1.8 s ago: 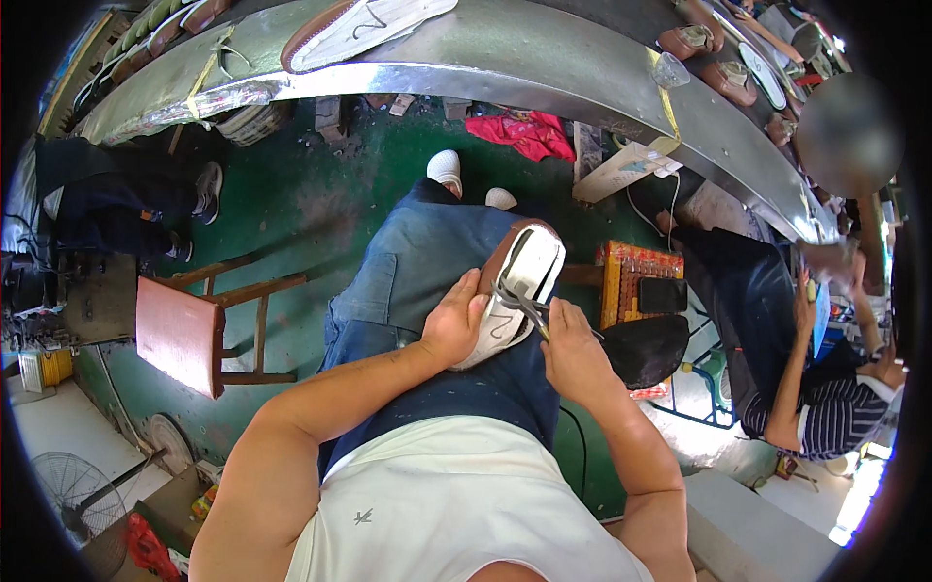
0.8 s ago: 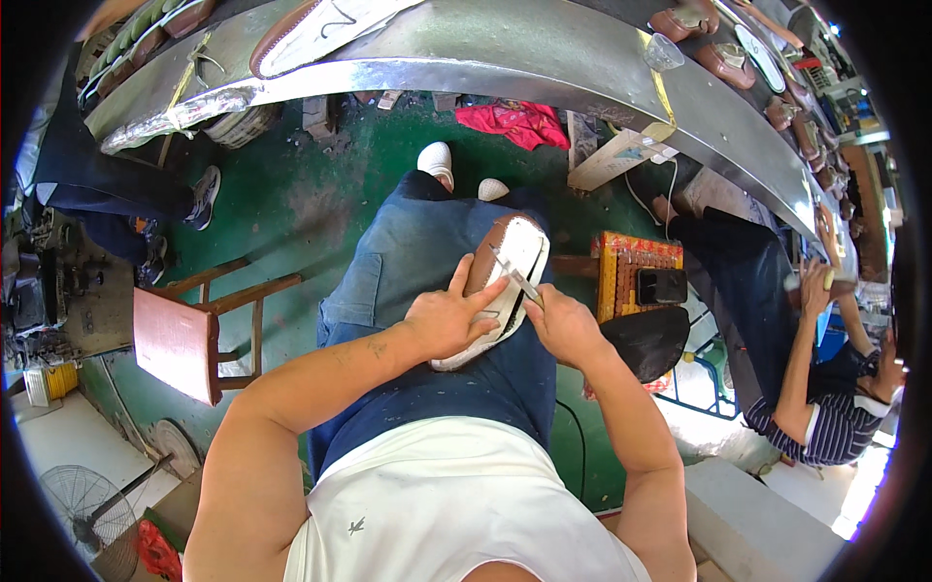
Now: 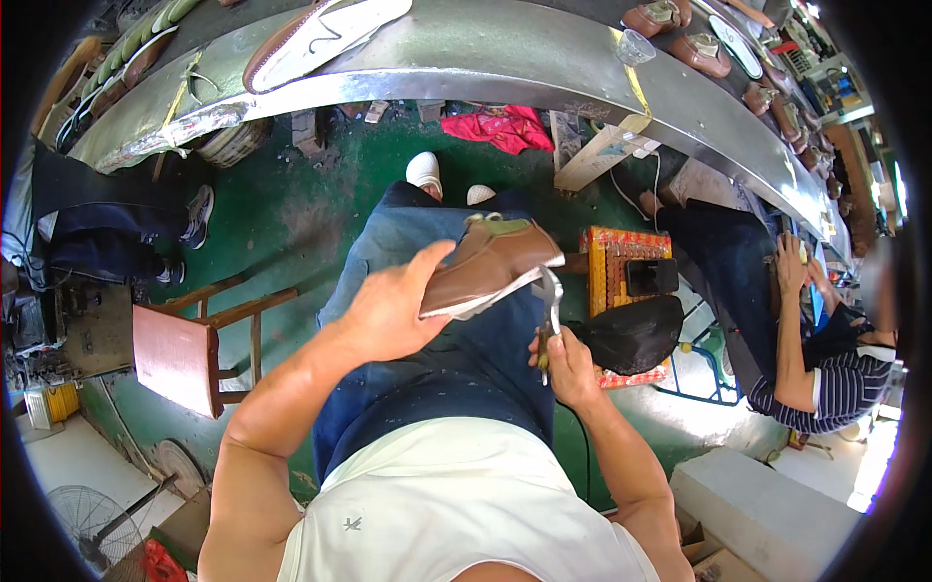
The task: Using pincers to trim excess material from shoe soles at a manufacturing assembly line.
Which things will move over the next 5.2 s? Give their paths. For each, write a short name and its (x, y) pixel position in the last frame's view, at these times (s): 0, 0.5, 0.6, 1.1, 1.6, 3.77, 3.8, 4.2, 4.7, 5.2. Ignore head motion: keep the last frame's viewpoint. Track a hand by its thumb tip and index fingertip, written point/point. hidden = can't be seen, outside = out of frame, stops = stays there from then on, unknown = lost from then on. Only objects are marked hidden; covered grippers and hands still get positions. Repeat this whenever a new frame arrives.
brown shoe with white sole: (491, 266) (489, 285) (490, 283) (481, 286) (479, 282) (495, 21) (495, 3) outside outside outside
brown shoe with white sole: (323, 39) (323, 39) (323, 39) (323, 39) (323, 39) (323, 39) (323, 39) (326, 43) (330, 48) (418, 232)
metal pincers: (552, 317) (540, 326) (533, 325) (506, 302) (512, 278) (527, 304) (527, 302) (526, 297) (519, 293) (530, 292)
left hand: (447, 321)/(449, 243) (485, 283)/(480, 254) (466, 301)/(470, 273) (455, 280)/(461, 261) (467, 281)/(455, 249) (474, 31)/(463, 15) outside outside (403, 7)/outside (406, 191)/(384, 124)
right hand: (546, 339)/(537, 344) (541, 365)/(538, 354) (539, 363)/(537, 346) (524, 332)/(536, 323) (519, 302)/(528, 278) (539, 315)/(517, 333) (539, 312)/(517, 331) (540, 302)/(516, 324) (533, 300)/(510, 321) (520, 322)/(516, 315)

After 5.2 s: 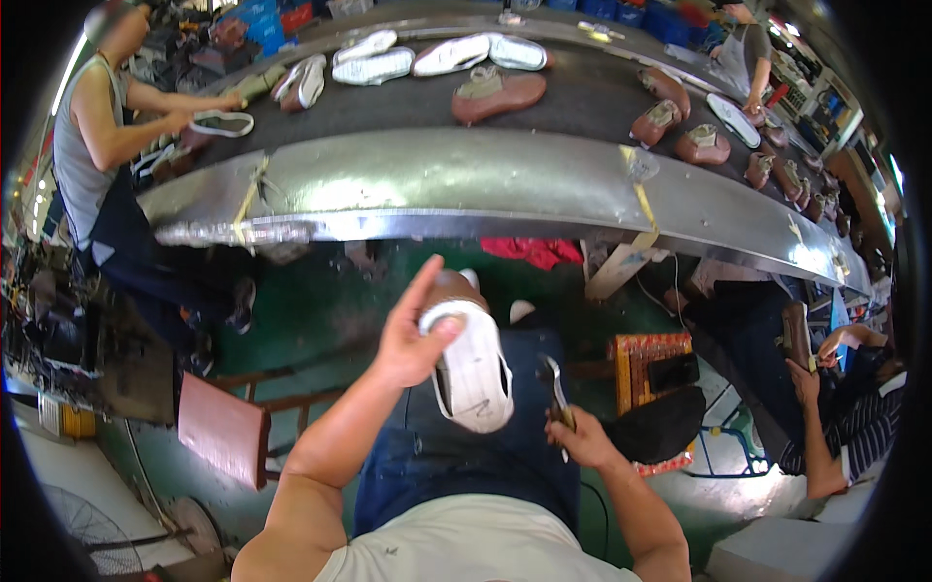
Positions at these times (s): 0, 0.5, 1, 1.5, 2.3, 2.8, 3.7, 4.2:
brown shoe with white sole: (466, 354) (485, 398) (486, 395) (494, 399) (488, 396) stops
metal pincers: (559, 399) (536, 397) (536, 369) (551, 351) (526, 371) (520, 376) (522, 370) (521, 347)
left hand: (458, 324)/(438, 265) (491, 371)/(483, 325) (487, 360)/(484, 320) (497, 365)/(502, 328) (484, 352)/(487, 323) (481, 347)/(481, 323) (485, 352)/(483, 314) (487, 352)/(483, 316)
right hand: (551, 425)/(548, 419) (534, 433)/(528, 426) (519, 416)/(533, 398) (544, 386)/(533, 383) (531, 405)/(530, 408) (531, 400)/(535, 392) (531, 399)/(534, 367) (482, 395)/(524, 356)

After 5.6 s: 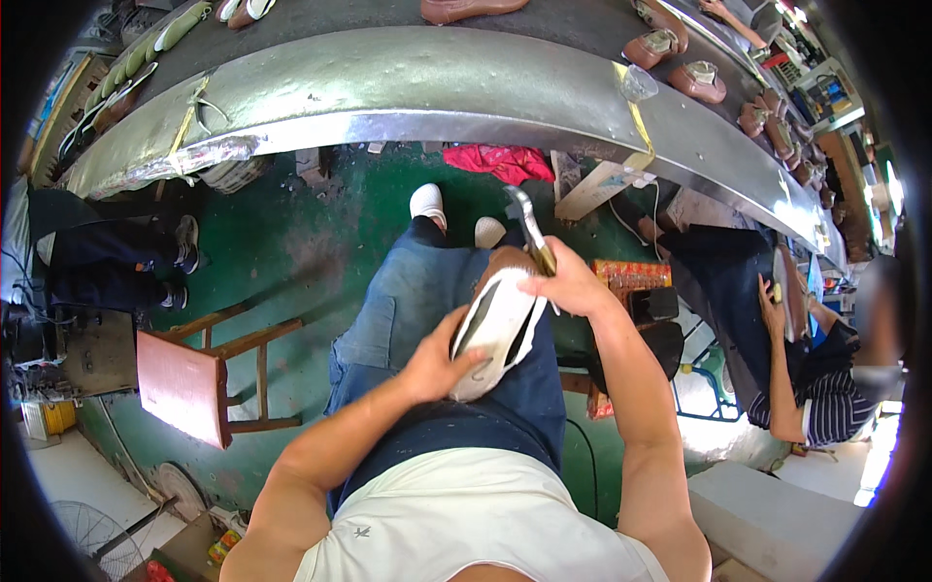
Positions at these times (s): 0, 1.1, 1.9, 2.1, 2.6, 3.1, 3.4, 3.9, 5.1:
brown shoe with white sole: (495, 326) (484, 327) (491, 332) (484, 334) (487, 336) (485, 334) (484, 336) (499, 334) (454, 315)
metal pincers: (533, 233) (504, 329) (519, 309) (533, 327) (495, 362) (495, 367) (499, 375) (516, 388) (479, 321)
left hand: (483, 350)/(466, 303) (466, 329)/(455, 297) (481, 342)/(496, 309) (485, 324)/(498, 308) (485, 307)/(501, 311) (482, 308)/(497, 307) (483, 319)/(497, 310) (478, 358)/(462, 321) (418, 340)/(428, 294)
right hand: (516, 282)/(526, 250) (504, 359)/(514, 344) (533, 324)/(539, 327) (535, 352)/(543, 358) (531, 373)/(530, 360) (515, 380)/(518, 370) (515, 398)/(518, 390) (530, 413)/(524, 416) (486, 342)/(486, 340)

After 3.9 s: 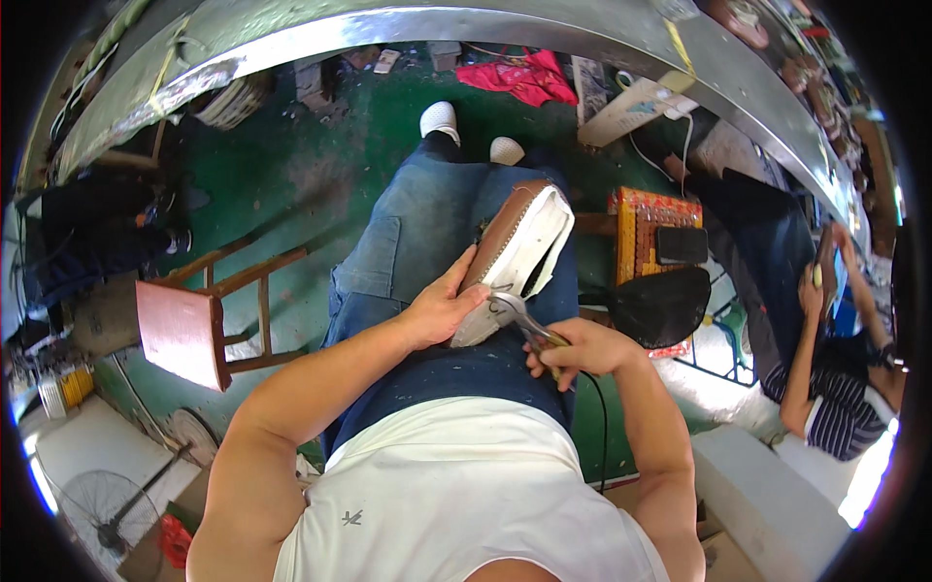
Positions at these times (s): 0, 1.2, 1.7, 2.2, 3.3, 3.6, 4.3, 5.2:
brown shoe with white sole: (513, 262) (462, 238) (460, 234) (489, 227) (506, 254) (515, 253) (499, 256) (503, 257)
metal pincers: (529, 324) (489, 246) (456, 259) (592, 283) (539, 267) (549, 263) (539, 283) (519, 296)
left hand: (487, 288)/(471, 245) (419, 266)/(432, 213) (416, 272)/(429, 214) (469, 258)/(474, 158) (488, 244)/(481, 245) (501, 253)/(495, 246) (521, 225)/(511, 209) (532, 230)/(516, 218)
right hand: (543, 355)/(536, 357) (496, 270)/(497, 268) (468, 281)/(481, 270) (588, 301)/(573, 298) (539, 300)/(538, 295) (556, 292)/(560, 291) (536, 297)/(519, 301) (533, 325)/(550, 309)

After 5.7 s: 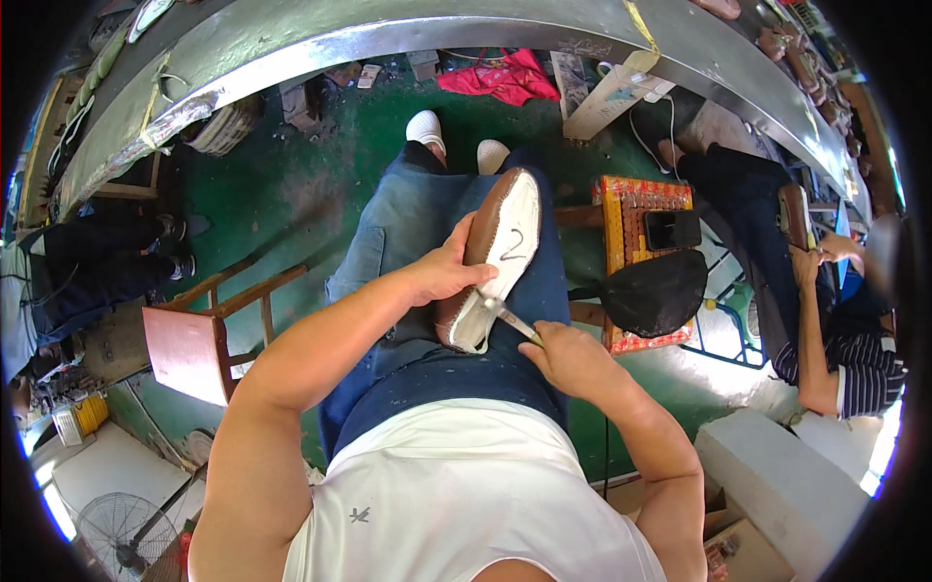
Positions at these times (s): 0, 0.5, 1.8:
brown shoe with white sole: (491, 262) (489, 262) (449, 122)
metal pincers: (513, 320) (502, 345) (523, 322)
left hand: (498, 274)/(482, 213) (493, 275)/(470, 214) (368, 140)/(442, 125)
right hand: (522, 349)/(541, 343) (513, 366)/(533, 357) (523, 338)/(542, 321)

